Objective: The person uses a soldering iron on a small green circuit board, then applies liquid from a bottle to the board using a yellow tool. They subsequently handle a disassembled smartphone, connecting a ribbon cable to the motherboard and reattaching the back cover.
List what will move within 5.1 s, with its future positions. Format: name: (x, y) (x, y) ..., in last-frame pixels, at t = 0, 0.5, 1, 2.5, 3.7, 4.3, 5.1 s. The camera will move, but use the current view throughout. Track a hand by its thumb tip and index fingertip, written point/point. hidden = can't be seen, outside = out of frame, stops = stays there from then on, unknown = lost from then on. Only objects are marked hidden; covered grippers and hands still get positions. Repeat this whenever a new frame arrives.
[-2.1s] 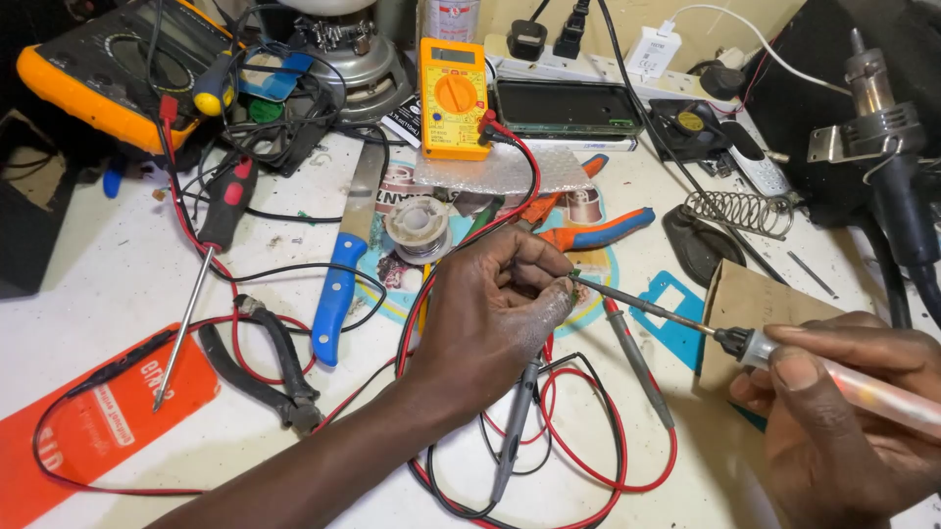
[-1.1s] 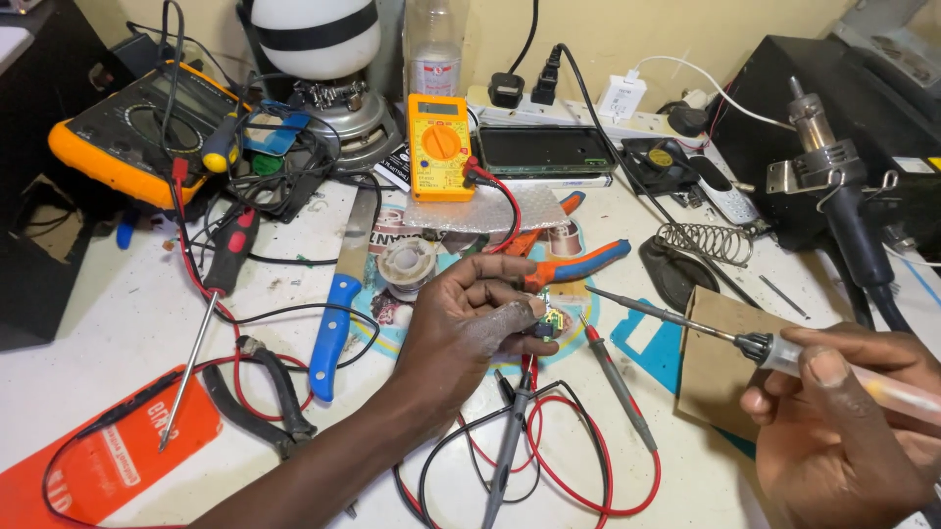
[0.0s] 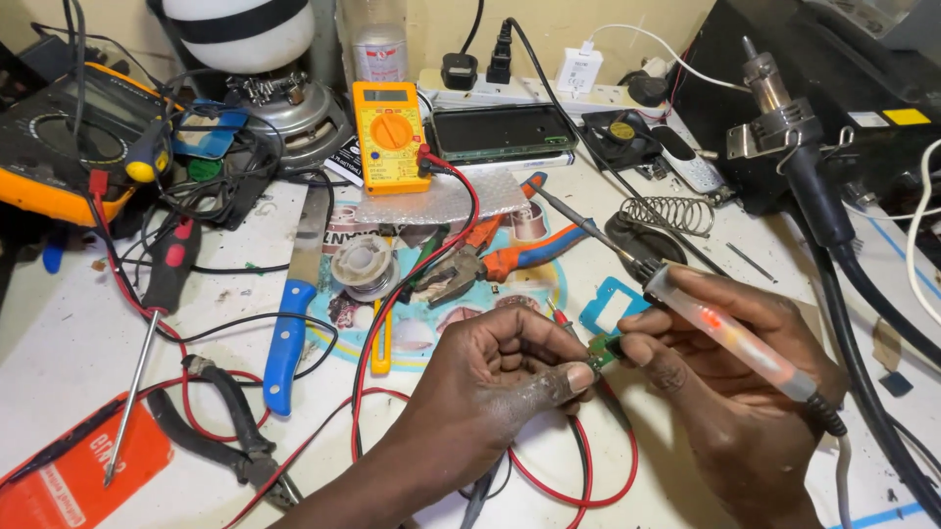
soldering iron with clear handle: (698, 313) (714, 306) (770, 366) (742, 365) (735, 370) (730, 376) (735, 369)
small green circuit board: (603, 351) (573, 337) (523, 298) (510, 290) (520, 303) stops
left hand: (589, 376)/(579, 360) (572, 365)/(557, 350) (522, 322)/(507, 308) (523, 308)/(507, 299) (512, 339)/(515, 319) stops
right hand: (631, 337)/(677, 274) (715, 317)/(700, 272) (851, 370)/(801, 360) (789, 362)/(747, 347) (776, 368)/(730, 355) (763, 377)/(728, 359) (774, 363)/(734, 359)

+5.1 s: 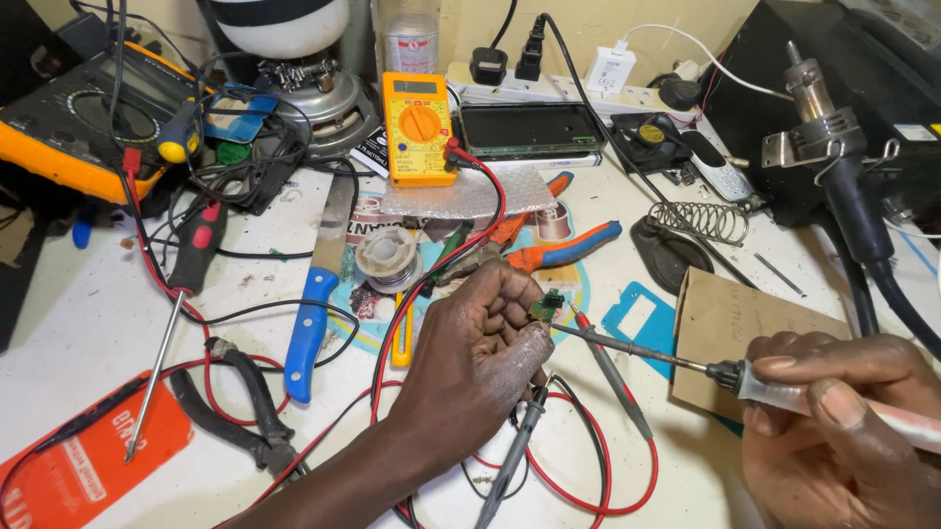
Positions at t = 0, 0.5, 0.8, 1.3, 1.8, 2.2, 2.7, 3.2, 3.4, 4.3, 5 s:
soldering iron with clear handle: (765, 388) (796, 364) (913, 352) (806, 265) stops
small green circuit board: (545, 306) (535, 301) (523, 283) (523, 277) (532, 317) (542, 280) (559, 312) (570, 322) (571, 320) (548, 303) (531, 304)
left hand: (535, 340)/(540, 322) (534, 330)/(533, 317) (541, 308)/(522, 297) (525, 296)/(531, 307) (515, 312)/(530, 328) (513, 286)/(530, 260) (519, 286)/(530, 267) (523, 302)/(531, 278) (525, 305)/(536, 285) (526, 300)/(527, 300) (526, 309)/(530, 318)
right hand: (825, 388)/(777, 380) (879, 363)/(822, 351) outside (793, 291)/(794, 261) (554, 340)/(527, 318) (564, 283)/(567, 261) (569, 339)/(568, 288) (583, 345)/(578, 287) (591, 342)/(578, 285) (554, 323)/(543, 272) (556, 304)/(544, 289)

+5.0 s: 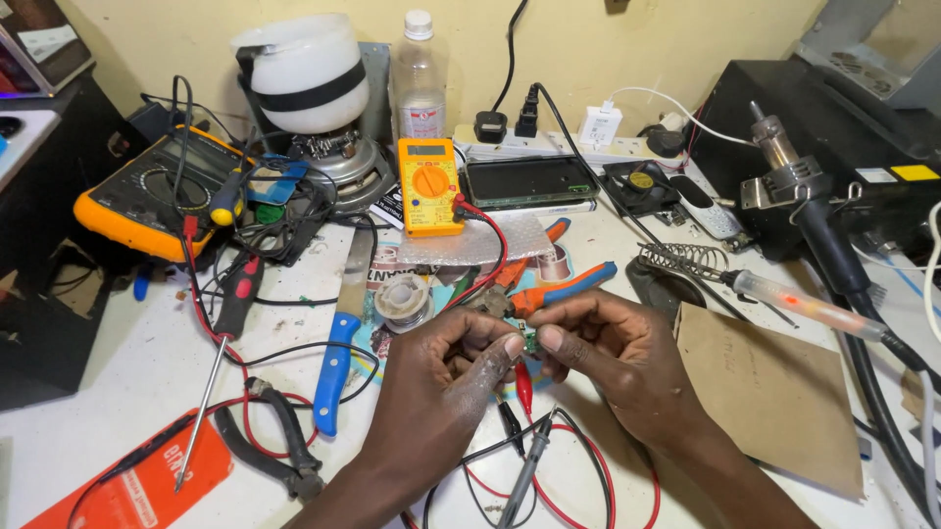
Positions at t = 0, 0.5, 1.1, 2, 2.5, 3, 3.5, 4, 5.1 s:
small green circuit board: (528, 339) (516, 343) (505, 356) stops
yellow toothbrush: hidden hidden (394, 373) (386, 334) (393, 323) (578, 185) (550, 239) (562, 237) (521, 285)
clear plastic bottle with white cap: (421, 81) (421, 81) (421, 81) (421, 81) (421, 81) (421, 81) (414, 79) (426, 73) (271, 338)
spool of solder wire: (401, 303) (401, 303) (401, 303) (346, 277) (352, 277) (347, 285) (344, 271) stops
left hand: (517, 344)/(521, 351) (506, 351)/(518, 337) (271, 216)/(288, 202) (342, 299)/(343, 240) (343, 312)/(353, 246) (356, 311)/(355, 243) (454, 107)/(391, 57) (457, 70)/(410, 50) (293, 283)/(333, 294)
right hand: (545, 339)/(536, 325) (579, 302)/(574, 305) (547, 325)/(541, 317) (405, 402)/(365, 380) (421, 398)/(389, 386) (663, 218)/(678, 203) (567, 292)/(569, 260) (577, 281)/(568, 241) (537, 290)/(520, 272)

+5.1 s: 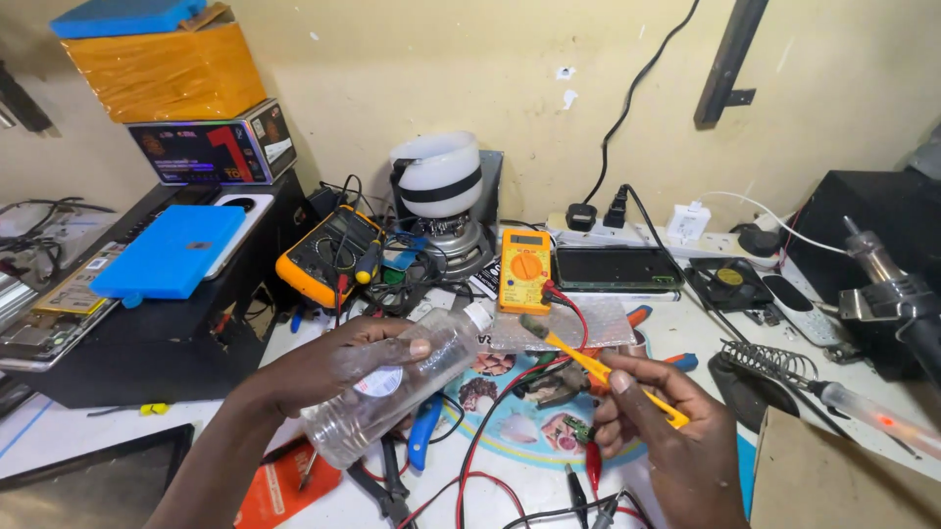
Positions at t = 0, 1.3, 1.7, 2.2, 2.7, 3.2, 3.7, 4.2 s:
yellow toothbrush: (603, 372) (565, 405) (569, 402) (571, 403) (644, 367) (693, 347) (692, 328) (678, 340)
clear plastic bottle with white cap: (394, 385) (379, 423) (379, 422) (381, 422) (511, 214) (543, 172) (524, 188) (524, 188)
left hand: (425, 347)/(446, 358) (428, 390)/(405, 417) (427, 389)/(428, 410) (429, 387)/(425, 413) (534, 205)/(517, 160) (566, 170)/(534, 133) (573, 311)/(600, 292) (579, 443)/(609, 436)
right hand: (616, 379)/(602, 360) (573, 410)/(555, 392) (578, 405)/(558, 389) (581, 404)/(561, 388) (665, 376)/(643, 352) (715, 357)/(695, 335) (706, 372)/(702, 348) (694, 361)/(676, 358)

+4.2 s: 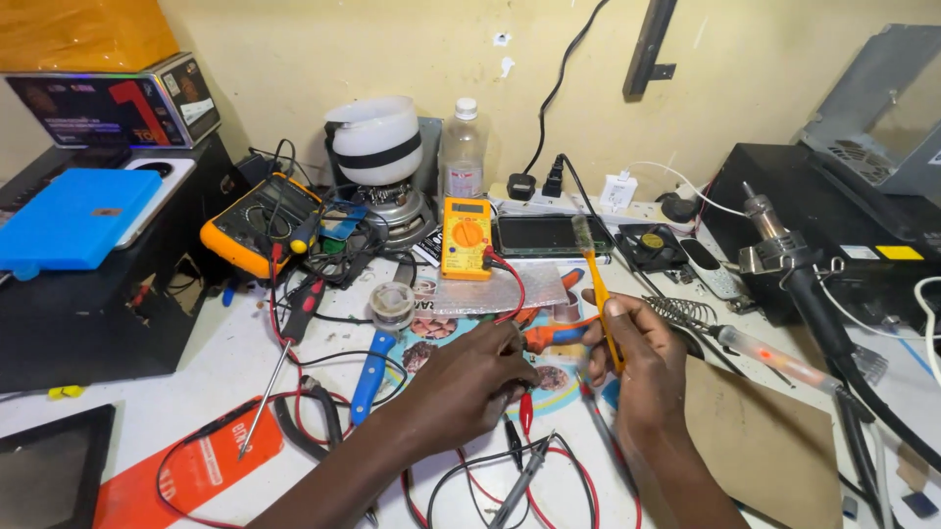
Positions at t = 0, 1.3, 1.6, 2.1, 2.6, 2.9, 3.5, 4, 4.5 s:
small green circuit board: hidden (493, 313) (497, 314) (465, 287) (532, 350) (534, 346) (623, 311) (535, 355) (555, 353)
yellow toothbrush: (598, 289) (514, 310) (513, 307) (524, 306) (560, 327) (583, 341) (636, 373) stops
left hand: (512, 388)/(539, 381) (479, 305)/(478, 303) (479, 309)/(484, 305) (450, 282)/(449, 284) (522, 347)/(522, 342) (526, 352)/(521, 346) (453, 292)/(461, 278) (441, 287)/(447, 276) (515, 255)/(527, 255)
right hand: (612, 308)/(597, 306) (544, 329)/(540, 346) (542, 325)/(535, 341) (558, 326)/(553, 343) (542, 341)/(542, 316) (536, 361)/(534, 341) (631, 309)/(623, 285) (539, 371)/(532, 339) (556, 359)/(551, 341)

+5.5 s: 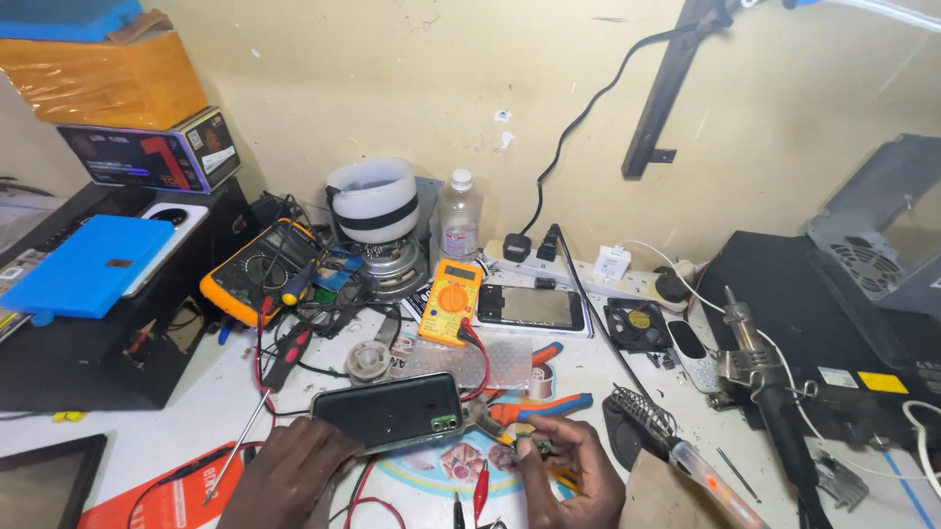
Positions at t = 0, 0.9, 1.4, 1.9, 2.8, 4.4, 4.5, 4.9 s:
small green circuit board: (532, 438) hidden hidden hidden hidden (496, 431) (503, 431) hidden
dark phone back cover: (390, 413) (548, 315) (521, 307) stops
disassembled smartphone with yellow-edged battery: outside outside outside outside outside outside (200, 316) (481, 396)
left hand: (349, 457)/(360, 443) (505, 340)/(515, 333) (457, 366)/(479, 335) outside outside outside (83, 329)/(48, 309) (437, 333)/(430, 314)

